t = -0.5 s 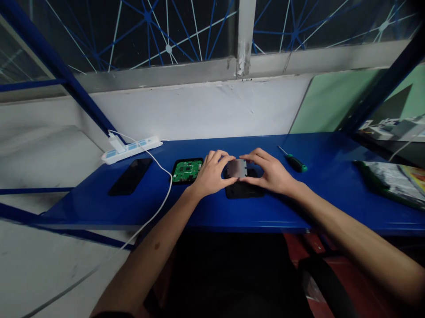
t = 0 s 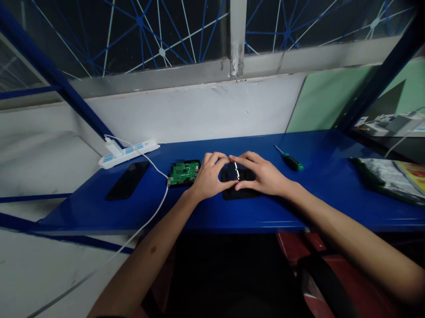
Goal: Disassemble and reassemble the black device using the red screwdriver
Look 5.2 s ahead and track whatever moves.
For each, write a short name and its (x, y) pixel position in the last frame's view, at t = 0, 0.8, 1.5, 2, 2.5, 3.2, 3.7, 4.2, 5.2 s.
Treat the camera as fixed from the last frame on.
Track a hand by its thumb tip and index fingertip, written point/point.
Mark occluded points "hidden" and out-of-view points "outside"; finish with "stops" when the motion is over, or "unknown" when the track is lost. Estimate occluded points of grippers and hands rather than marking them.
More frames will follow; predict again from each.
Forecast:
silver metal plate: (236, 171) (236, 167) (236, 169) (238, 178) (239, 180) stops
red screwdriver: hidden hidden hidden hidden hidden hidden hidden (257, 150) (240, 159)
left hand: (238, 182)/(232, 164) (239, 180)/(233, 158) (233, 179)/(230, 161) (237, 186)/(235, 172) (240, 190)/(235, 177) (240, 188)/(236, 177) (240, 187)/(236, 176) (240, 188)/(239, 176) (213, 153)/(220, 159)
right hand: (236, 190)/(229, 158) (240, 180)/(237, 161) (243, 179)/(238, 161) (243, 174)/(239, 165) (245, 164)/(243, 161) (252, 159)/(255, 148) (253, 160)/(254, 158) (256, 151)/(256, 145) (249, 154)/(252, 147)

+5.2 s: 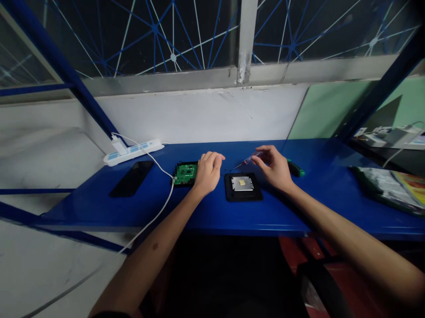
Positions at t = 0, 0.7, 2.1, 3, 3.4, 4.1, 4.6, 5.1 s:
red screwdriver: (244, 163) (244, 162) (262, 160) stops
left hand: (219, 155)/(225, 161) (226, 160)/(230, 167) (247, 190)/(243, 178) (248, 192)/(243, 180) (249, 193)/(244, 181) (251, 196)/(250, 179) stops
right hand: (254, 158)/(256, 151) (252, 158)/(255, 151) (267, 151)/(267, 144) stops

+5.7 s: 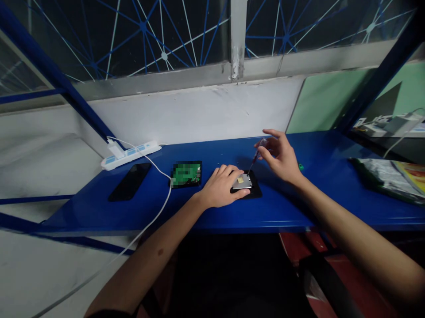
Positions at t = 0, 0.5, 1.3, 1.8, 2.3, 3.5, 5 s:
silver metal plate: (242, 181) (241, 181) (241, 179) (240, 174) (240, 172) (243, 175) (243, 175)
red screwdriver: (256, 156) (248, 157) (251, 158) (251, 153) (248, 149) (252, 153) (252, 153)
black device cover: (244, 185) (244, 185) (244, 182) (242, 176) (242, 175) (244, 178) (244, 178)
left hand: (248, 191)/(245, 174) (246, 205)/(243, 169) (246, 199)/(239, 167) (246, 191)/(236, 164) (243, 191)/(234, 164) (244, 193)/(237, 166) (243, 193)/(237, 167)
right hand: (259, 149)/(261, 132) (248, 147)/(247, 133) (253, 150)/(251, 135) (252, 146)/(253, 128) (248, 138)/(247, 125) (249, 143)/(248, 130) (252, 141)/(248, 135)

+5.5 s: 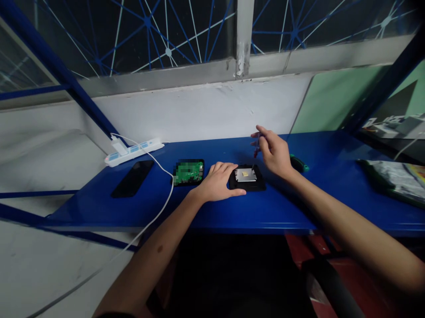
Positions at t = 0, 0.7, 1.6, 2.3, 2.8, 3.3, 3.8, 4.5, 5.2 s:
red screwdriver: (256, 151) (257, 153) (249, 147) (241, 155) (260, 150) (268, 157) stops
left hand: (246, 193)/(240, 167) (247, 193)/(241, 167) (210, 148)/(215, 147) (218, 150)/(221, 152) (235, 165)/(234, 161) (254, 191)/(248, 178) (254, 192)/(248, 179) (255, 196)/(257, 182) (253, 191)/(257, 181)
right hand: (261, 139)/(254, 127) (256, 139)/(252, 133) (253, 141)/(257, 133) (242, 152)/(247, 146) (266, 139)/(269, 132) (272, 143)/(274, 139) stops

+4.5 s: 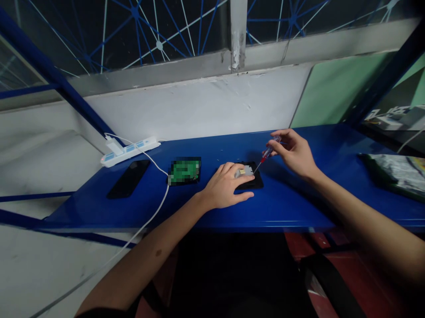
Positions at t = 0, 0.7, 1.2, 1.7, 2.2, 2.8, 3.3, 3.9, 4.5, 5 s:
red screwdriver: (264, 156) (265, 156) (265, 156) (256, 156) stops
left hand: (252, 194)/(255, 179) (250, 189)/(254, 179) (249, 189)/(253, 179) (248, 188)/(247, 175) (246, 189)/(241, 164) stops
right hand: (268, 142)/(271, 136) (269, 142)/(271, 136) (268, 142)/(270, 136) (256, 150)/(253, 138) (257, 148)/(251, 135) (255, 149)/(253, 131) (264, 144)/(252, 132) (263, 144)/(254, 128) (263, 146)/(253, 129) (258, 148)/(253, 127)

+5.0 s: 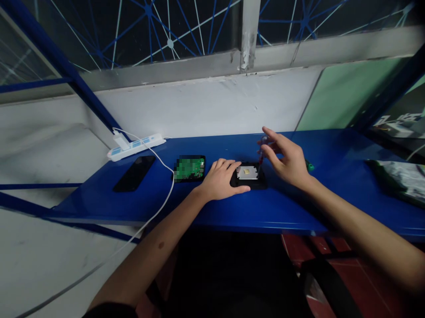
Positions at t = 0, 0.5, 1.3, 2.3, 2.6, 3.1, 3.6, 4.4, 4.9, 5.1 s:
left hand: (250, 188)/(243, 163) (250, 189)/(243, 164) (250, 189)/(243, 164) (249, 189)/(243, 164) (249, 189)/(243, 164) (250, 188)/(243, 164) (250, 189)/(243, 165) (250, 189)/(244, 164) (250, 189)/(243, 165) (245, 178)/(240, 159)
right hand: (265, 148)/(261, 128) (267, 147)/(262, 129) (269, 147)/(260, 130) (262, 150)/(260, 137) (267, 148)/(259, 133) (266, 148)/(258, 135) (257, 155)/(257, 140) (261, 150)/(260, 141) (262, 148)/(262, 139) (262, 152)/(259, 139)

